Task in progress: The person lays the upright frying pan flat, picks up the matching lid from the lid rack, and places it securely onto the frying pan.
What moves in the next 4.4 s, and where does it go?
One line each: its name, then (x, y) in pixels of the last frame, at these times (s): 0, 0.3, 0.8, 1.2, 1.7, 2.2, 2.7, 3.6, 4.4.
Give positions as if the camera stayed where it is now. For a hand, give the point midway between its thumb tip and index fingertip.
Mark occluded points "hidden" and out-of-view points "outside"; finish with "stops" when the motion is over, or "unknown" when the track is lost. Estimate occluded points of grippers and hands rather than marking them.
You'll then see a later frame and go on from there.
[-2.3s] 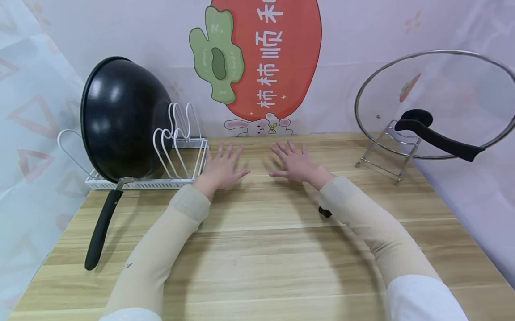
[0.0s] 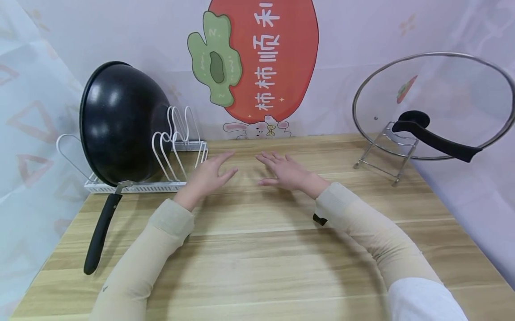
left hand: (235, 160) (231, 158) (223, 151) (214, 151) (198, 149) (192, 148) (179, 142) (169, 137) (168, 139)
right hand: (257, 170) (255, 170) (253, 171) (250, 172) (243, 170) (235, 173) (225, 176) (210, 176) (202, 177)

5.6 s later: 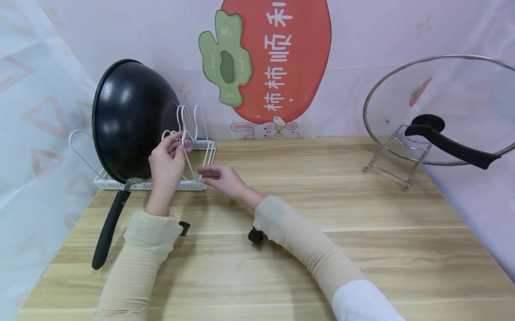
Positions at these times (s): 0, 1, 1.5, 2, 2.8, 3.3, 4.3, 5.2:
black frying pan: (134, 126) (134, 126) (134, 126) (134, 126) (134, 126) (134, 126) (148, 126) (155, 127)
white wire pan rack: (185, 174) (185, 174) (185, 174) (185, 174) (150, 180) (155, 180) (163, 181) (166, 183)
left hand: (180, 138) (181, 138) (181, 138) (183, 137) (183, 137) (189, 136) (199, 135) (205, 134)
right hand: (198, 175) (193, 174) (190, 175) (191, 174) (190, 173) (196, 172) (205, 170) (210, 169)

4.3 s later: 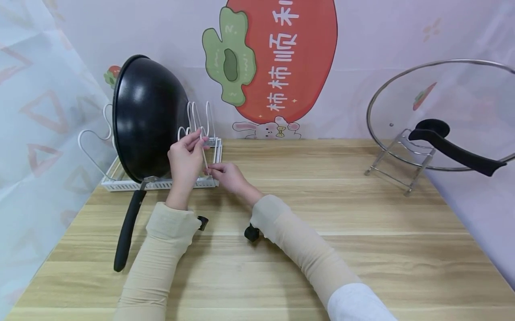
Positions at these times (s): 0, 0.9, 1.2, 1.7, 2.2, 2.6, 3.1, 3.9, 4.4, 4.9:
black frying pan: (150, 123) (156, 124) (158, 125) (161, 126) (165, 125) (167, 125) (169, 126) (175, 125) (177, 125) (181, 125)
white wire pan rack: (163, 180) (166, 181) (167, 182) (169, 183) (172, 182) (174, 182) (176, 183) (180, 182) stops
left hand: (201, 133) (207, 133) (209, 132) (213, 133) (217, 131) (219, 131) (221, 131) (226, 130) (229, 128) (232, 127)
right hand: (206, 170) (211, 168) (213, 168) (216, 168) (219, 168) (222, 167) (224, 167) (228, 166) (231, 165) (234, 163)

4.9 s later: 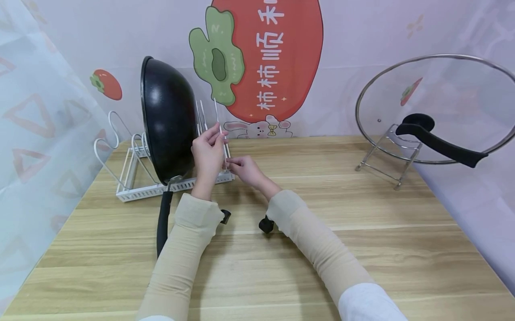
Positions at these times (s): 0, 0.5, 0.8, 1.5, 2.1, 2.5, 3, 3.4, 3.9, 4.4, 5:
black frying pan: (168, 126) (172, 125) (173, 124) (176, 124) stops
white wire pan rack: (173, 183) (164, 178) (163, 176) (164, 173) (166, 172) stops
left hand: (221, 127) (223, 125) (225, 125) (227, 123) (229, 122) stops

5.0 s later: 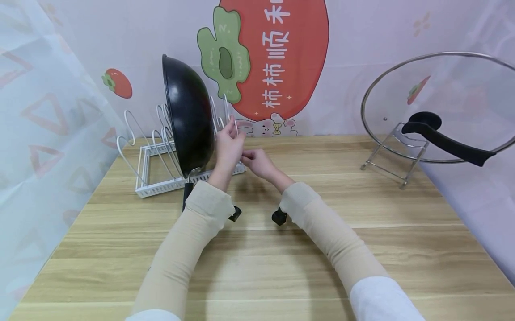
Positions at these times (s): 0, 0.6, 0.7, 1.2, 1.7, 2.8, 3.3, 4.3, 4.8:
left hand: (238, 121) (239, 124) (239, 125) (240, 132) (243, 142) (216, 177) (192, 182) (181, 182) (193, 189)
right hand: (238, 156) (239, 155) (239, 155) (242, 155) (244, 159) (236, 184) (224, 192) (206, 212) (199, 220)

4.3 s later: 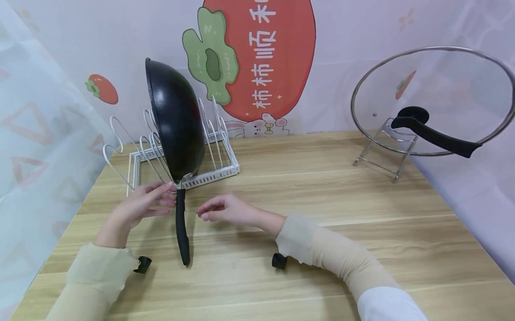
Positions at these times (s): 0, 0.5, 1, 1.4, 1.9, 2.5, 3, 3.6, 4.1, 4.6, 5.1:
black frying pan: (175, 126) (175, 126) (175, 126) (175, 126) (176, 125) (176, 125) (175, 125) (172, 123) (171, 117) (168, 111) (163, 105)
left hand: (172, 187) (185, 193) (189, 198) (190, 200) (186, 203) (187, 205) (188, 206) (192, 204) (195, 201) (197, 197) (198, 194)
right hand: (199, 216) (192, 225) (183, 231) (179, 235) (174, 235) (173, 236) (177, 233) (184, 227) (186, 223) (190, 224) (193, 222)

